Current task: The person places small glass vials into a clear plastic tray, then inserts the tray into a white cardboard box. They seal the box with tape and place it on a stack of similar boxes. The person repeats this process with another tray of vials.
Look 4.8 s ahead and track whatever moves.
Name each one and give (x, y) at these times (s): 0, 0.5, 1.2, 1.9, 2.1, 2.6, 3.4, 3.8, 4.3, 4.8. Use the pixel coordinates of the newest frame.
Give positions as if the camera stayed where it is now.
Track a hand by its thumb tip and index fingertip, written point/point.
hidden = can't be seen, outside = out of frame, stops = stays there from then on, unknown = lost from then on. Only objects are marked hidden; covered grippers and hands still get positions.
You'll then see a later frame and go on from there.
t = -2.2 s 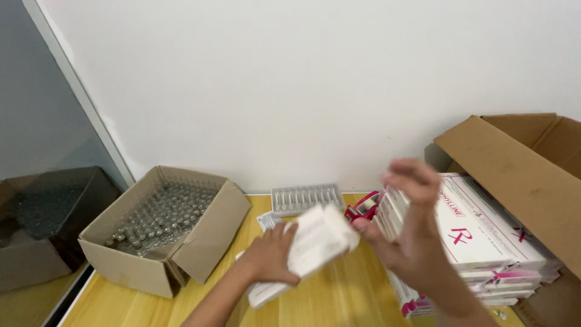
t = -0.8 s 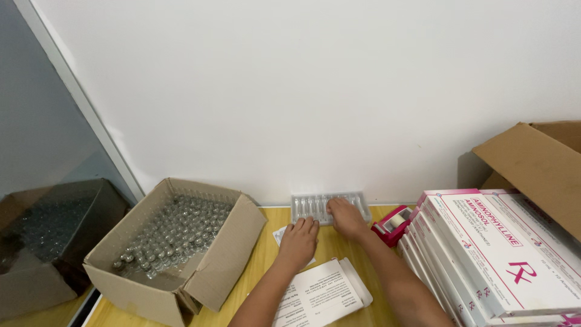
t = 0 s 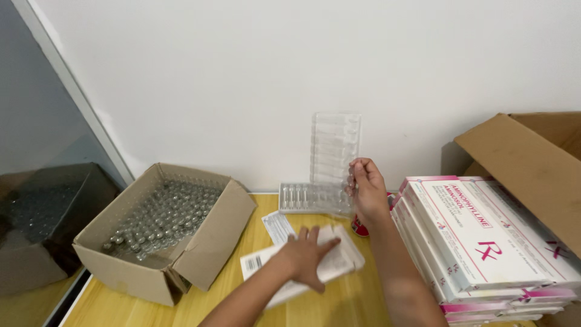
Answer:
white medicine box: (302, 264) (301, 197) stops
clear plastic tray: (333, 162) (342, 213) (282, 276) (288, 273) stops
small glass vial: hidden hidden hidden hidden hidden (240, 235) (247, 292) (247, 292) (247, 296) (251, 296)
small glass vial: hidden hidden hidden hidden hidden (124, 222) (246, 250) (255, 255) (257, 291) (260, 293)
left hand: (318, 293)/(337, 237) (315, 209)/(330, 190) (119, 213)/(120, 209) (122, 234)/(128, 233) (125, 235)/(132, 235) (110, 212)/(107, 212) (233, 234)/(237, 230) (249, 243)/(250, 235) (249, 287)/(247, 259) (250, 294)/(248, 260)
right hand: (356, 164)/(352, 166) (363, 209)/(356, 198) (269, 256)/(269, 245) (142, 229)/(138, 225) (142, 229)/(142, 225) (254, 208)/(249, 209) (261, 249)/(257, 247) (256, 259)/(256, 244) (257, 288)/(248, 272) (262, 290)/(256, 278)

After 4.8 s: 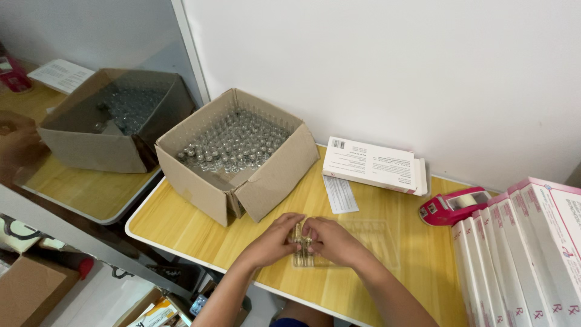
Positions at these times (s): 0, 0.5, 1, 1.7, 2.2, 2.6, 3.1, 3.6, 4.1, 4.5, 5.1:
small glass vial: hidden hidden hidden hidden (292, 140) (333, 197) (320, 238) (317, 245) stops
small glass vial: hidden hidden hidden hidden hidden (271, 140) (307, 208) (318, 216) (333, 234) (324, 244) (327, 244)
left hand: (298, 248)/(302, 215) (268, 202)/(267, 182) (201, 144)/(205, 140) (269, 163)/(269, 163) (276, 157)/(281, 155) (264, 130)/(270, 128) (301, 198)/(311, 195) (315, 208)/(323, 204) (321, 250)/(314, 205) (317, 256)/(312, 216) (320, 253)/(314, 213)
right hand: (311, 248)/(307, 235) (306, 227)/(307, 217) (282, 159)/(283, 154) (273, 142)/(275, 142) (312, 127)/(312, 130) (348, 178)/(347, 182) (324, 220)/(320, 215) (329, 208)/(325, 202) (334, 221)/(331, 206) (328, 232)/(325, 222) (325, 233)/(326, 221)

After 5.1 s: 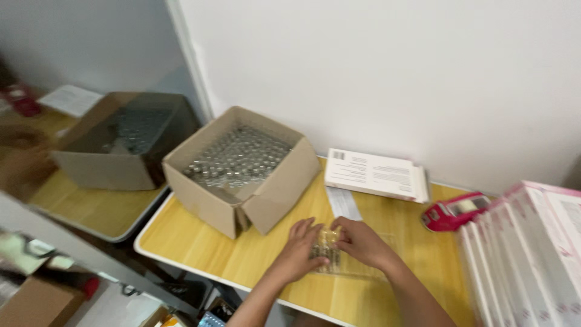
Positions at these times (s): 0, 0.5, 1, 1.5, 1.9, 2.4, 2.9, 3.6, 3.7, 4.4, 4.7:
small glass vial: hidden hidden hidden hidden hidden (316, 199) (347, 253) (342, 250) stops
small glass vial: hidden hidden hidden hidden (157, 145) (272, 203) (331, 224) (335, 222) (338, 222) (355, 247) (354, 250)
left hand: (329, 263)/(321, 223) (174, 158)/(172, 151) (171, 158)/(173, 160) (170, 154)/(167, 156) (136, 135)/(138, 137) (269, 177)/(277, 181) (329, 197)/(337, 202) (328, 198)/(334, 201) (332, 200)/(337, 203) (345, 263)/(337, 223) (346, 261)/(341, 236)
right hand: (333, 243)/(333, 231) (296, 203)/(296, 199) (205, 165)/(203, 164) (199, 168)/(194, 159) (195, 165)/(190, 158) (331, 181)/(325, 177) (354, 238)/(350, 237) (345, 222)/(349, 219) (339, 229)/(346, 223) (354, 250)/(345, 225) (354, 253)/(348, 226)

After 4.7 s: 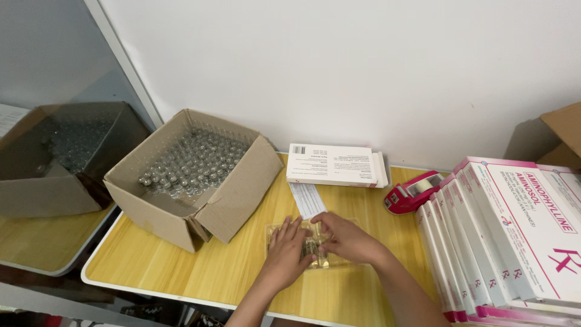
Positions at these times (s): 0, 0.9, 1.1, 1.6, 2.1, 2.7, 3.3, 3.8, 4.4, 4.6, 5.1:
small glass vial: hidden hidden hidden hidden (230, 148) (293, 194) (334, 247) (326, 248) stops
small glass vial: hidden hidden hidden hidden hidden hidden (291, 182) (333, 220) (344, 241) (339, 250) (341, 250)
left hand: (315, 259)/(309, 234) (232, 203)/(227, 186) (209, 171)/(205, 162) (235, 168)/(237, 169) (237, 166)/(239, 168) (241, 164)/(245, 164) (281, 176)/(283, 177) (339, 220)/(332, 215) (331, 253)/(326, 219) stops
right hand: (322, 249)/(314, 222) (313, 220)/(309, 210) (289, 199)/(286, 192) (241, 146)/(239, 144) (238, 140)/(237, 140) (312, 171)/(308, 171) (331, 225)/(330, 223) (337, 227)/(337, 219) (345, 236)/(337, 210) (342, 244)/(332, 224) (339, 240)/(339, 221)

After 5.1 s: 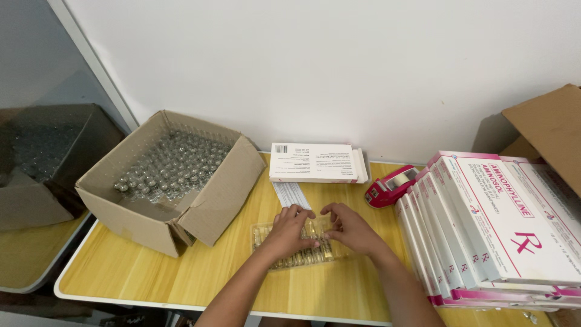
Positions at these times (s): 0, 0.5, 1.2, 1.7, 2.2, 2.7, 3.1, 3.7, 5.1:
small glass vial: hidden hidden hidden hidden (167, 154) (230, 188) (304, 216) (338, 236) (338, 236)
small glass vial: hidden hidden hidden hidden hidden hidden (178, 128) (310, 206) (342, 234)
left hand: (319, 248)/(312, 217) (278, 202)/(273, 187) (223, 160)/(226, 160) (209, 154)/(213, 152) (213, 147)/(217, 143) (223, 154)/(223, 155) (174, 118)/(182, 120) (308, 194)/(310, 193) (333, 248)/(326, 224)
right hand: (325, 236)/(324, 217) (325, 224)/(325, 212) (240, 154)/(241, 150) (229, 142)/(229, 143) (229, 133)/(230, 133) (290, 160)/(287, 163) (330, 197)/(329, 201) (329, 211)/(334, 211) (339, 229)/(342, 220)

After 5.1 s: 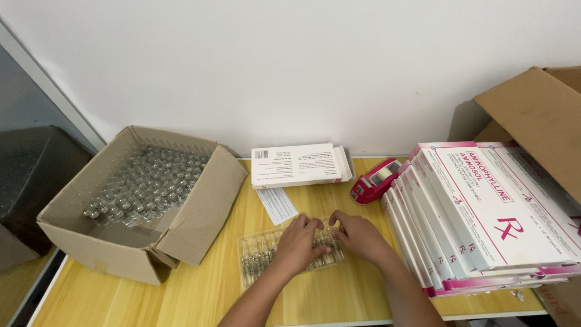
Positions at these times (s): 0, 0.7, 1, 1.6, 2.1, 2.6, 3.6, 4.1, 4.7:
folded paper leaflet: (277, 204) (280, 206) (277, 204) (319, 192) (323, 205) (322, 203) (327, 206) (317, 198) (309, 242)
left hand: (329, 254)/(319, 229) (276, 221)/(275, 205) (272, 222)/(270, 213) (282, 177)/(285, 181) (297, 189)/(301, 194) (305, 194)/(306, 198) (293, 184)/(296, 192) (298, 191)/(308, 195) (289, 191)/(292, 168)
right hand: (333, 233)/(335, 223) (327, 227)/(330, 218) (306, 249)/(299, 221) (342, 201)/(335, 188) (320, 219)/(338, 186) (318, 219)/(333, 197) (358, 194)/(354, 198) (326, 214)/(327, 202) (315, 237)/(315, 228)

